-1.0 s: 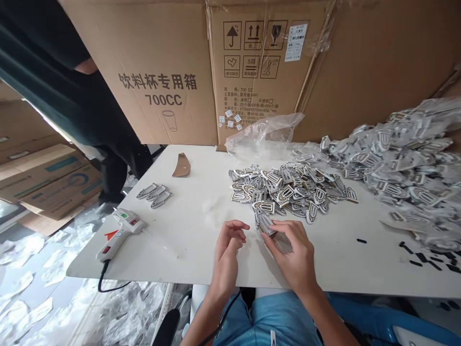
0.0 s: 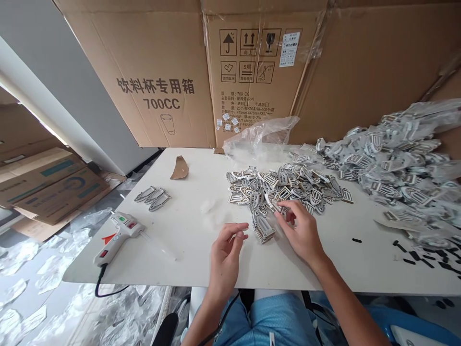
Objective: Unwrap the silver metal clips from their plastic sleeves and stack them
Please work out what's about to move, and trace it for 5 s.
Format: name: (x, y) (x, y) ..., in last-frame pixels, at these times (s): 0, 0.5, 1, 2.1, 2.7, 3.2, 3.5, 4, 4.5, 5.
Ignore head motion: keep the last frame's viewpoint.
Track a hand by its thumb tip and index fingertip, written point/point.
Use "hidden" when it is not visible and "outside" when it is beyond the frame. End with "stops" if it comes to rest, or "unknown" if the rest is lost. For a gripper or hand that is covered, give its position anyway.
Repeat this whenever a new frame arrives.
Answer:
silver metal clip: (273, 203) (266, 237) (259, 235) (287, 219) (283, 237) (282, 238) (278, 238) (279, 238) (273, 229) (273, 229)
left hand: (242, 230)/(249, 228) (255, 240)/(251, 243) (255, 233)/(252, 235) (260, 221)/(253, 210) (262, 241)/(255, 210) (272, 251)/(254, 215) (224, 230)/(224, 220) (221, 231)/(230, 231) (222, 230)/(231, 231) (228, 232)/(234, 236)
right hand: (279, 212)/(277, 207) (278, 239)/(269, 238) (271, 230)/(261, 236) (291, 227)/(291, 224) (276, 235)/(272, 235) (276, 238)/(274, 238) (278, 241)/(277, 240) (278, 242)/(276, 240) (285, 228)/(281, 222) (284, 228)/(280, 223)

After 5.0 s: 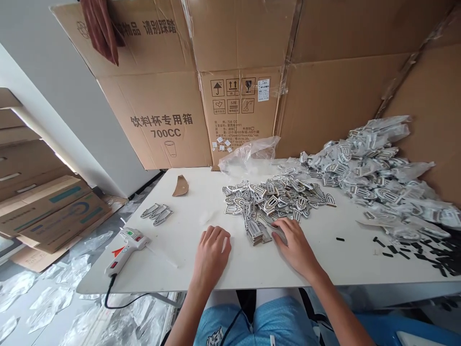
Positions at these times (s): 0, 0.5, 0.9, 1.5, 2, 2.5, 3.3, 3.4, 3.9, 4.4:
silver metal clip: (268, 221) (278, 224) (288, 221) (273, 246) (270, 241) (266, 229) (266, 232) (265, 231) (264, 231) (262, 235)
left hand: (225, 238)/(230, 241) (226, 237)/(231, 240) (230, 235)/(231, 234) (267, 253)/(272, 254) (267, 244)/(268, 236) (269, 234)/(265, 235) (223, 233)/(225, 236) (223, 233)/(225, 236) (224, 236)/(224, 233) (222, 236)/(224, 230)
right hand: (274, 232)/(271, 228) (284, 228)/(283, 228) (298, 227)/(297, 225) (284, 249)/(281, 239) (281, 239)/(281, 234) (268, 247)/(266, 237) (266, 238)/(266, 236) (265, 239)/(266, 236) (265, 241)/(264, 237) (274, 229)/(271, 225)

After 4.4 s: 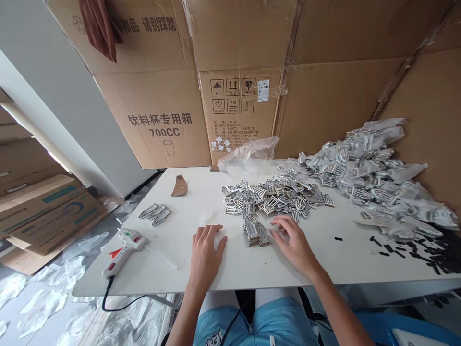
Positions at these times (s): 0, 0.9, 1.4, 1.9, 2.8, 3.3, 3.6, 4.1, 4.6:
silver metal clip: hidden (268, 206) (273, 203) (274, 206) (276, 206) (280, 208) (277, 214) stops
left hand: (222, 237)/(224, 231) (218, 234)/(222, 229) (216, 232)/(216, 225) (205, 228)/(206, 223) (233, 217)/(233, 218) (264, 221)/(264, 223) (271, 223)/(275, 222) (267, 217)/(276, 216) (264, 213)/(272, 214)
right hand: (273, 229)/(270, 225) (271, 210)/(264, 203) (280, 204)/(278, 203) (283, 206)/(283, 204) (284, 205)/(286, 204) (276, 211)/(277, 199) (281, 207)/(275, 206) (283, 206)/(273, 207) (278, 212)/(268, 205)

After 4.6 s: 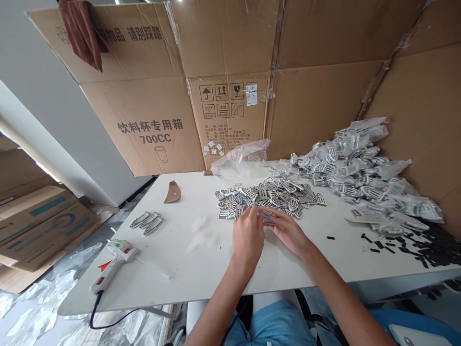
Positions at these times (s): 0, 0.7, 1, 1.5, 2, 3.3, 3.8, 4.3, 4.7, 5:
silver metal clip: (266, 218) (276, 210) (267, 219) (260, 230) (257, 232) (255, 234) (256, 236) stops
left hand: (256, 217)/(265, 218) (217, 227)/(211, 226) (219, 235)/(214, 233) (224, 239)/(222, 236) (227, 242)/(225, 238) (228, 243)/(227, 240) (228, 243)/(227, 241) (224, 242)/(225, 239) (224, 243)/(222, 238) (224, 242)/(221, 238)
right hand: (269, 216)/(261, 209) (272, 209)/(272, 206) (267, 216)/(269, 209) (259, 225)/(261, 219) (255, 228)/(258, 223) (257, 245)/(248, 221) (256, 250)/(248, 224) (261, 228)/(254, 221) (265, 221)/(258, 217) (266, 218)/(260, 204)

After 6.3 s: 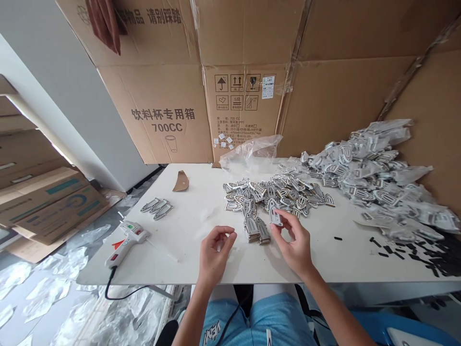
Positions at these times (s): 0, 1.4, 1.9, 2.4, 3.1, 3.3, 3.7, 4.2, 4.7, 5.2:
silver metal clip: (274, 213) (250, 235) (254, 236) (251, 228) (266, 226) (263, 227) (261, 228) (264, 226) stops
left hand: (235, 233)/(233, 233) (252, 225)/(251, 225) (252, 226)/(250, 223) (252, 222)/(247, 225) (227, 218)/(227, 235) (225, 221)/(226, 237) (223, 221)/(229, 235) (218, 221)/(217, 239) (220, 230)/(216, 224) (216, 223)/(215, 228)
right hand: (273, 225)/(275, 212) (251, 242)/(250, 223) (255, 239)/(252, 224) (255, 244)/(254, 234) (270, 236)/(270, 235) (268, 237)/(267, 238) (261, 237)/(263, 235) (286, 227)/(282, 222) (292, 226)/(288, 215) (305, 227)/(301, 222)

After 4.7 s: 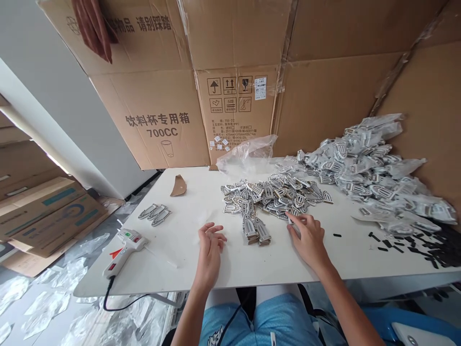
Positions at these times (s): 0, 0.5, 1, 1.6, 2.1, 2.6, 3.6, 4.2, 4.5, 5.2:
silver metal clip: (293, 214) (300, 219) (285, 225) (254, 250) (256, 253) (254, 261) (253, 261) (255, 257) (256, 256) (252, 245)
left hand: (219, 233)/(215, 228) (214, 227)/(214, 232) (236, 234)/(235, 236) (242, 240)/(239, 242) (247, 247)/(256, 252) (251, 251)/(252, 256) (252, 251)/(254, 256) (254, 254)/(254, 249) (259, 257)/(255, 265) unknown
right hand: (291, 225)/(287, 215) (304, 226)/(300, 220) (291, 227)/(290, 225) (263, 242)/(258, 242) (262, 244)/(255, 237) (259, 245)/(254, 244) (259, 244)/(256, 243) (265, 242)/(261, 242) (264, 244)/(264, 239) (259, 259)/(254, 252)

